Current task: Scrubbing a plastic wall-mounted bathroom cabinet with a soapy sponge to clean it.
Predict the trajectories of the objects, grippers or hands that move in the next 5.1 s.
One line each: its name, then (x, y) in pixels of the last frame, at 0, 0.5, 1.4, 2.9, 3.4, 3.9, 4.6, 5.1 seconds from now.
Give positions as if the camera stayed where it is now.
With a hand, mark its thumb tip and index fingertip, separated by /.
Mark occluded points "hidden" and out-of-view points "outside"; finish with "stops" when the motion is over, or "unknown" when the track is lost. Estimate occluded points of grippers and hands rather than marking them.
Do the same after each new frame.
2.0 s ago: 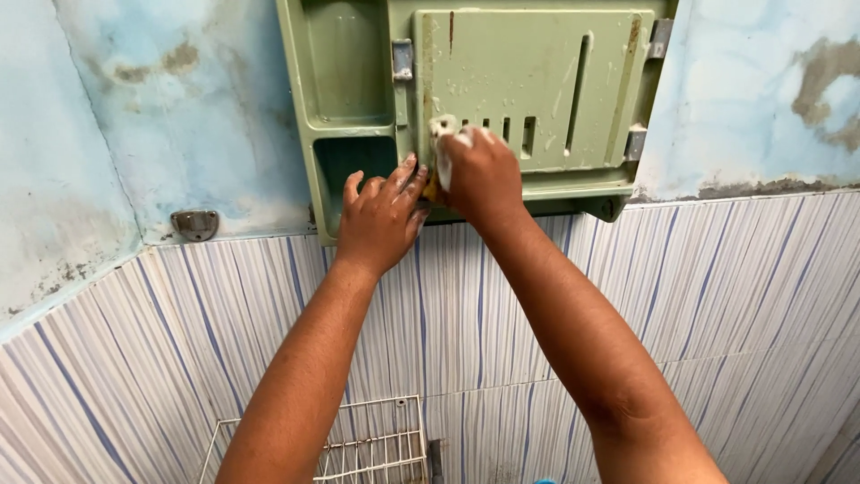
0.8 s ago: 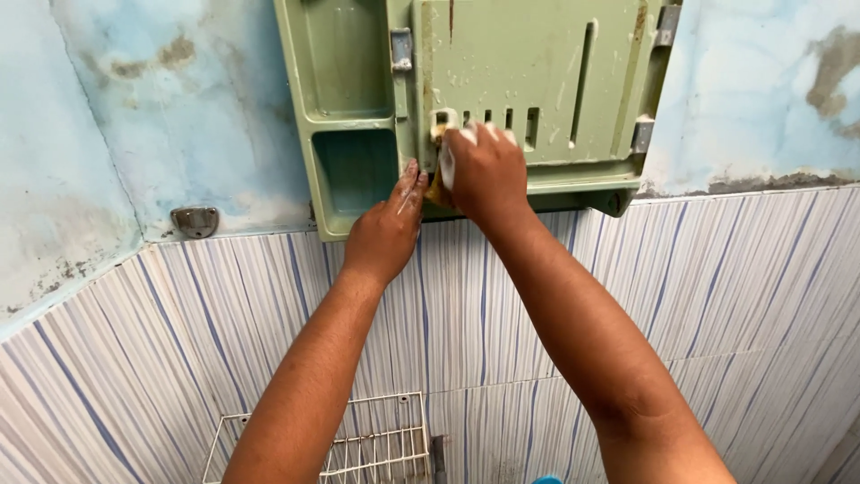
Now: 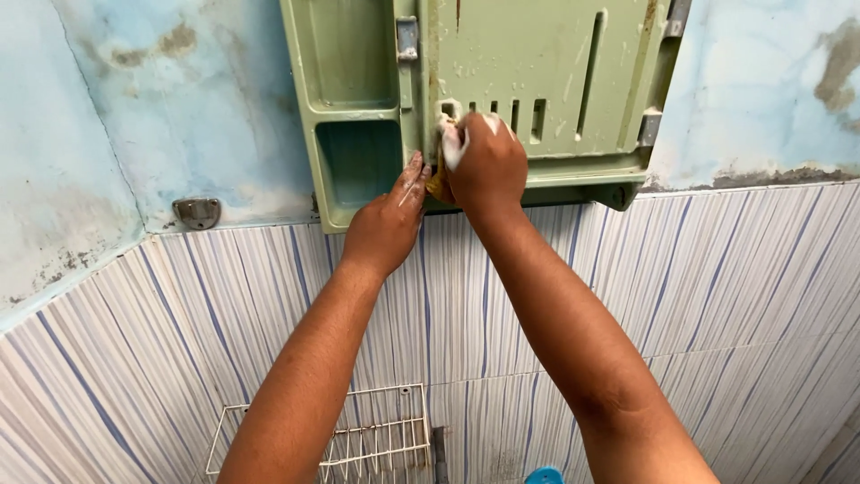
yellow soapy sponge: (441, 175) (437, 169) (444, 157) (465, 172) (460, 184) stops
left hand: (418, 208)/(430, 168) (418, 209)/(426, 172) (415, 198)/(434, 156) (433, 164)/(440, 140) (429, 165)/(443, 148) (432, 165)/(442, 148) (424, 169)/(440, 150) (420, 172)/(438, 153)
right hand: (454, 129)/(464, 134) (452, 115)/(452, 110) (452, 123)/(450, 116) (481, 133)/(477, 130) (478, 133)/(484, 146) (468, 147)/(475, 139) (473, 140)/(472, 143) (475, 133)/(470, 135)

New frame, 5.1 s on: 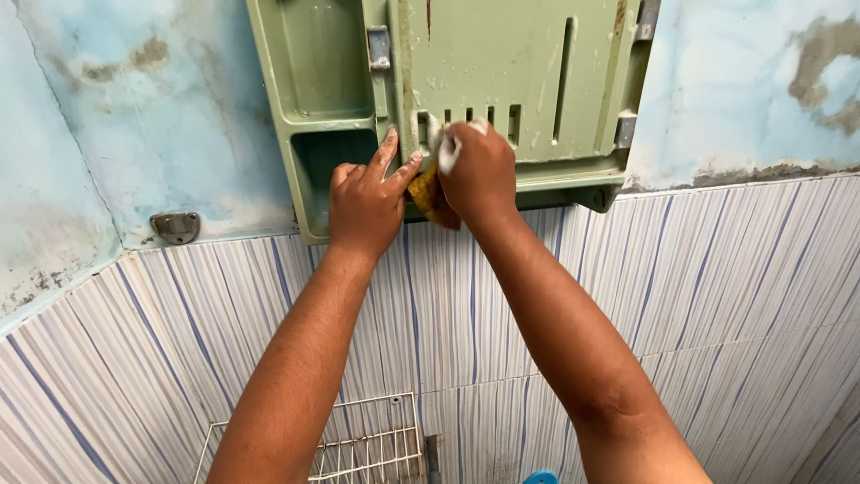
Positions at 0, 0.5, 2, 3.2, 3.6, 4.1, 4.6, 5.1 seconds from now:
yellow soapy sponge: (431, 190) (435, 181) (438, 164) (444, 158) (439, 167) (442, 180) (432, 186) (436, 186)
left hand: (398, 180)/(415, 161) (400, 181)/(416, 161) (410, 186)/(416, 160) (427, 184)/(423, 142) (422, 188)/(424, 143) (432, 205)/(422, 141) (431, 211)/(425, 143) (428, 213)/(424, 144)
right hand: (451, 140)/(445, 141) (454, 124)/(448, 129) (451, 149)/(449, 144) (466, 123)/(464, 123) (454, 129)/(451, 130) (456, 135)/(456, 142) (452, 134)/(448, 134) (453, 153)/(448, 144)

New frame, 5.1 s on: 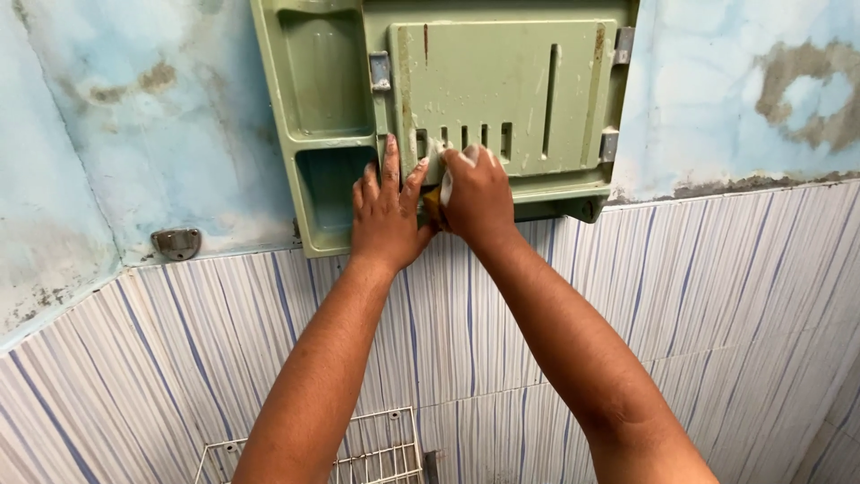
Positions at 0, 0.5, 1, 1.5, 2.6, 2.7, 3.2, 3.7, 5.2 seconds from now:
yellow soapy sponge: (435, 200) (433, 205) (439, 211) (468, 205) (454, 202) (451, 197) (454, 203) (453, 190) (500, 140)
left hand: (427, 226)/(424, 161) (424, 231)/(425, 160) (426, 225)/(424, 162) (446, 220)/(424, 162) (441, 216)/(441, 160) (442, 214)/(441, 160) (439, 207)/(424, 155) (436, 210)/(423, 155) (456, 198)/(438, 152)
right hand: (451, 168)/(446, 160) (451, 173)/(445, 172) (441, 171)/(447, 170) (476, 172)/(472, 164) (471, 170)/(463, 163) (469, 160)/(462, 153) (465, 172)/(462, 168) (463, 155)/(461, 148) (490, 155)/(489, 150)

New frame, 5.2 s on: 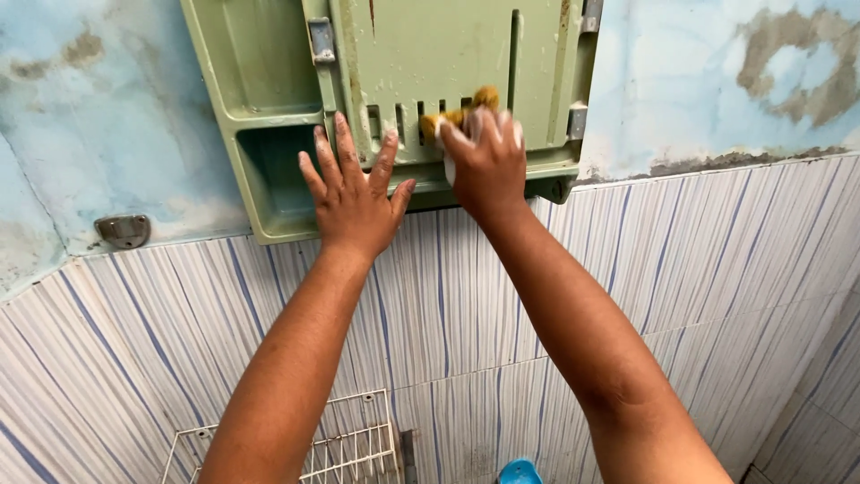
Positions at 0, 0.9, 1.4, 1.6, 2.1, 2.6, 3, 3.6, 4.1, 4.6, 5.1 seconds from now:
yellow soapy sponge: (460, 118) (457, 122) (460, 117) (462, 122) (452, 119) (452, 118) (462, 152) (471, 129) (482, 165) (457, 161) (476, 169)
left hand: (416, 181)/(393, 132) (408, 177)/(405, 132) (409, 180)/(404, 134) (409, 179)/(404, 133) (410, 180)/(403, 134) (411, 182)/(403, 135) (410, 180)/(402, 134) (409, 181)/(402, 137) (409, 181)/(395, 134) (402, 198)/(389, 151) (431, 225)/(410, 168)
right hand: (450, 135)/(448, 129) (422, 137)/(431, 145) (429, 126)/(431, 139) (422, 145)/(426, 145) (427, 114)/(427, 125) (432, 113)/(430, 124) (438, 155)/(438, 159) (449, 129)/(452, 131) (470, 169)/(463, 169) (430, 216)/(416, 189) (449, 211)/(439, 187)

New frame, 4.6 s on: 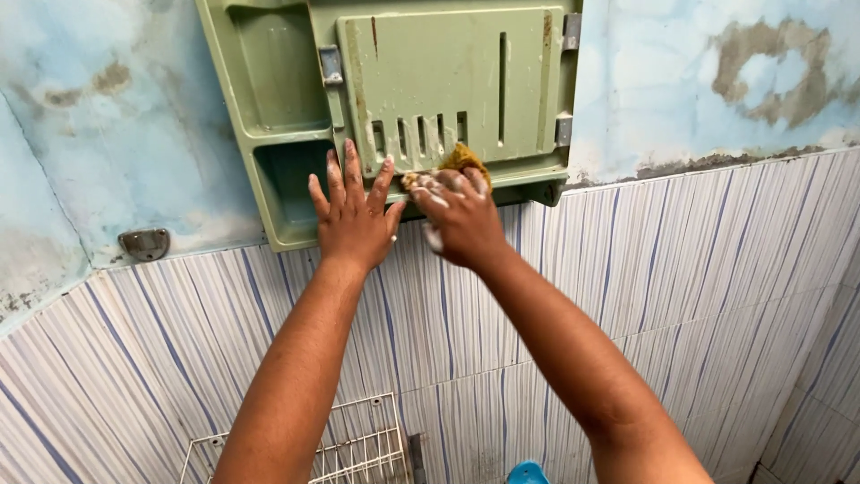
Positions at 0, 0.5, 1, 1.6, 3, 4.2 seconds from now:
yellow soapy sponge: (453, 168) (471, 174) (528, 167) (560, 162) (385, 189) (392, 49)
left hand: (403, 204)/(390, 161) (431, 229)/(410, 176) (452, 223)/(443, 176) (437, 221)/(428, 181) (353, 226)/(344, 183) (387, 218)/(336, 127)
right hand: (430, 220)/(415, 195) (447, 215)/(437, 193) (490, 195)/(493, 180) (523, 177)/(518, 165) (346, 166)/(331, 151) (407, 60)/(395, 42)

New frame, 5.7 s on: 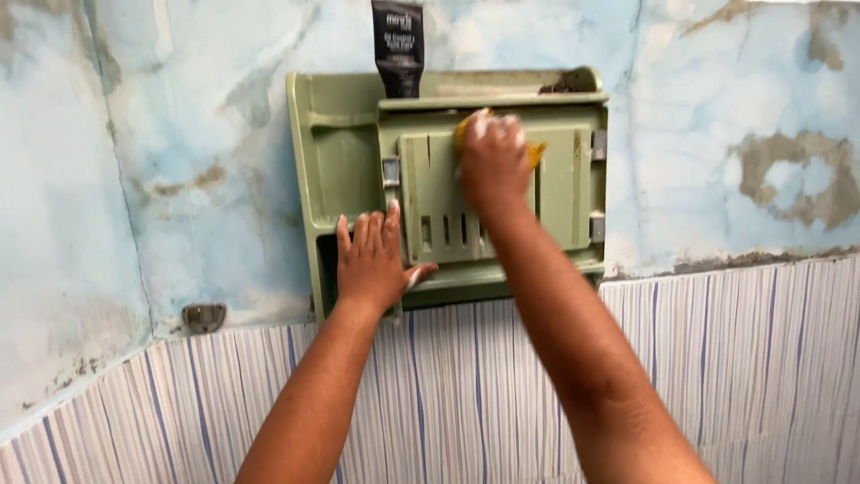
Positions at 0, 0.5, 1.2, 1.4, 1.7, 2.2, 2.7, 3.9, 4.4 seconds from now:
yellow soapy sponge: (497, 138) (441, 134) (420, 141) (418, 139) (418, 140) (412, 138) (415, 136) (546, 134) (515, 141)
left hand: (434, 269)/(392, 205) (434, 268)/(393, 205) (434, 265)/(391, 203) (432, 266)/(389, 205) (431, 265)/(389, 204) (429, 265)/(390, 207) (432, 268)/(390, 206) (486, 267)/(462, 188) (511, 230)/(490, 164)
right hand: (476, 145)/(479, 121) (433, 145)/(420, 132) (400, 159)/(389, 146) (397, 158)/(387, 135) (402, 165)/(386, 138) (385, 156)/(386, 135) (396, 147)/(380, 132) (523, 155)/(536, 126) (516, 167)/(495, 145)

